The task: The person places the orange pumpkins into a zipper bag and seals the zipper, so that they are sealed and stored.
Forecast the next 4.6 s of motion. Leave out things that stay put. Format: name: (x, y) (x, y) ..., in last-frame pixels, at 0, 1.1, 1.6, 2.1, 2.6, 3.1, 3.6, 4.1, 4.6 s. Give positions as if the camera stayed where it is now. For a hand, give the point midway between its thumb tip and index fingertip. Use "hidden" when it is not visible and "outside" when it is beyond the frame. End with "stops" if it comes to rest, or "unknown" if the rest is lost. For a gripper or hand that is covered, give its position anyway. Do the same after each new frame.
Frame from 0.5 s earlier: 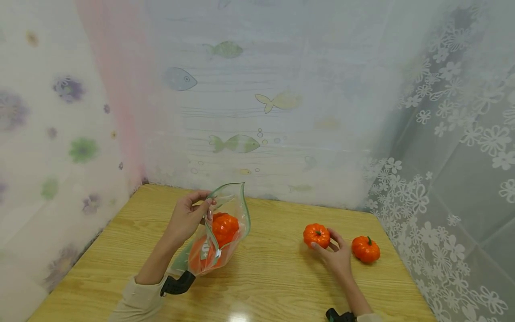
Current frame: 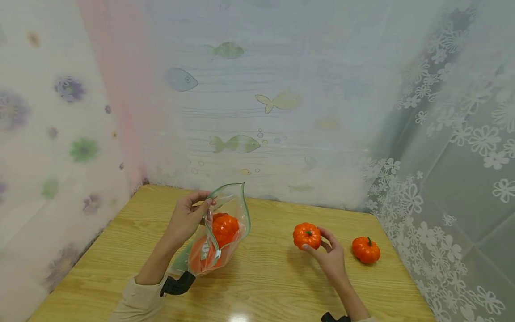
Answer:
small orange pumpkin: (307, 236) (278, 236) (257, 227) (239, 222) (231, 216) (231, 213) stops
right hand: (307, 235) (280, 236) (260, 224) (242, 219) (234, 213) (233, 210) (231, 211) (231, 207) (232, 207)

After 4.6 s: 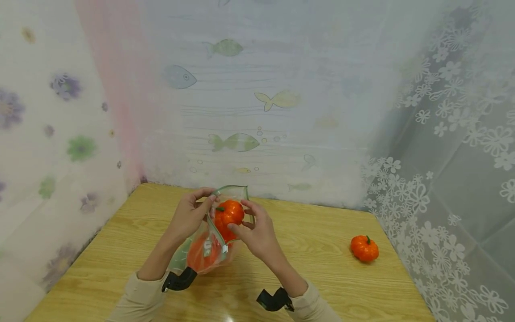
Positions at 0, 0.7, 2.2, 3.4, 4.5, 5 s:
clear zipper bag with green seal: (213, 234) (215, 233) (212, 233) (213, 233) (217, 245) (217, 246)
small orange pumpkin: (229, 216) (224, 218) (219, 214) (219, 216) (224, 227) (223, 226)
left hand: (216, 195) (210, 193) (206, 194) (206, 196) (209, 206) (209, 206)
right hand: (232, 211) (260, 211) (359, 241) (367, 248) (369, 246) (363, 245)

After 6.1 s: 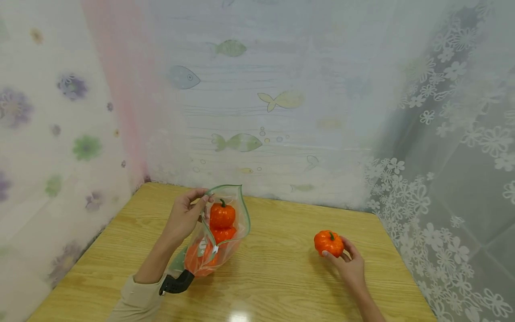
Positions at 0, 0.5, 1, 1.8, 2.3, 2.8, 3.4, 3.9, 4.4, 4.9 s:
clear zipper bag with green seal: (216, 233) (214, 233) (215, 234) (214, 231) (219, 248) stops
small orange pumpkin: (222, 215) (220, 215) (221, 216) (221, 213) (226, 228) (225, 228) hidden hidden hidden hidden
small orange pumpkin: (328, 244) (309, 247) (292, 250) (268, 239) (263, 242) (252, 236) (240, 230) (232, 232) stops
left hand: (210, 196) (207, 197) (208, 198) (208, 195) (211, 210) stops
right hand: (329, 243) (310, 246) (293, 249) (270, 238) (266, 241) (254, 234) (242, 227) (237, 229) (234, 230) (232, 230)

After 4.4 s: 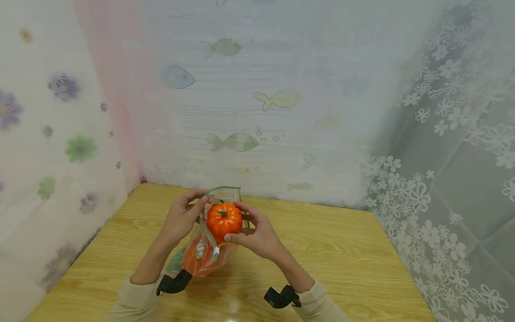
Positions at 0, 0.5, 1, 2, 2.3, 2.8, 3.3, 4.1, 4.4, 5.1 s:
clear zipper bag with green seal: (212, 235) (210, 235) (209, 235) (212, 240) (211, 235) (214, 236) (220, 238) (244, 236) (247, 233) (254, 236)
small orange pumpkin: hidden hidden (220, 216) (224, 223) (223, 220) (227, 222) (237, 225) (266, 230) (271, 232) (279, 240)
small orange pumpkin: (224, 221) (223, 222) (215, 243) (219, 249) (218, 244) (218, 245) (219, 248) (234, 242) (233, 234) (240, 232)
left hand: (209, 198) (209, 196) (209, 196) (215, 204) (217, 203) (221, 204) (213, 219) (209, 241) (206, 216) (211, 201)
right hand: (227, 218) (225, 218) (227, 218) (252, 208) (246, 200) (247, 204) (257, 198) (281, 197) (290, 193) (304, 194)

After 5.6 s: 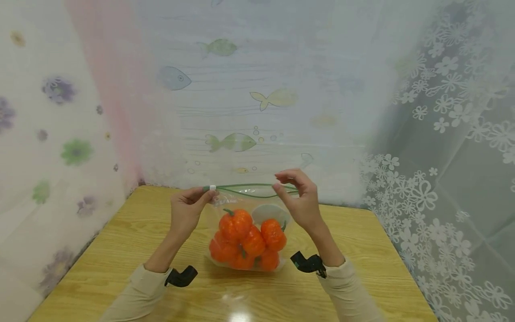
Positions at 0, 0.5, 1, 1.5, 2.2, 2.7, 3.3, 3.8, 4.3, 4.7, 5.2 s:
clear zipper bag with green seal: (249, 229) (255, 241) (255, 242) (256, 243) (256, 244) (256, 244) (256, 245) (256, 245) (253, 246) stops
small orange pumpkin: (273, 234) (280, 248) (277, 249) (278, 248) (278, 248) (280, 248) (280, 248) (280, 249) (279, 251) (276, 247) (275, 248)
small orange pumpkin: (236, 224) (242, 238) (241, 240) (240, 241) (241, 241) (240, 241) (240, 241) (240, 241) (238, 240) (234, 240) (233, 241)
left hand: (212, 192) (216, 203) (216, 205) (215, 207) (216, 206) (213, 206) (212, 206) (210, 207) (206, 209) (200, 210) (199, 211)
right hand: (272, 182) (227, 198) (218, 205) (219, 206) (223, 208) (228, 207) (238, 208) (253, 209) (279, 210) (302, 207) (301, 210)

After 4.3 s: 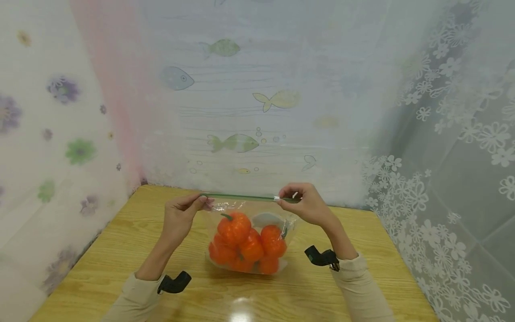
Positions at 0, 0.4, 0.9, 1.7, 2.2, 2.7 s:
clear zipper bag with green seal: (249, 234) (247, 232) (246, 234) (255, 254) (253, 240) (257, 253)
small orange pumpkin: (273, 241) (270, 237) (269, 238) (281, 262) (276, 245) (279, 250)
small orange pumpkin: (234, 228) (231, 228) (230, 228) (237, 246) (238, 227) (242, 234)
left hand: (205, 197) (200, 198) (200, 199) (207, 201) (216, 187) (216, 206)
right hand: (275, 202) (297, 200) (297, 204) (306, 209) (296, 198) (292, 209)

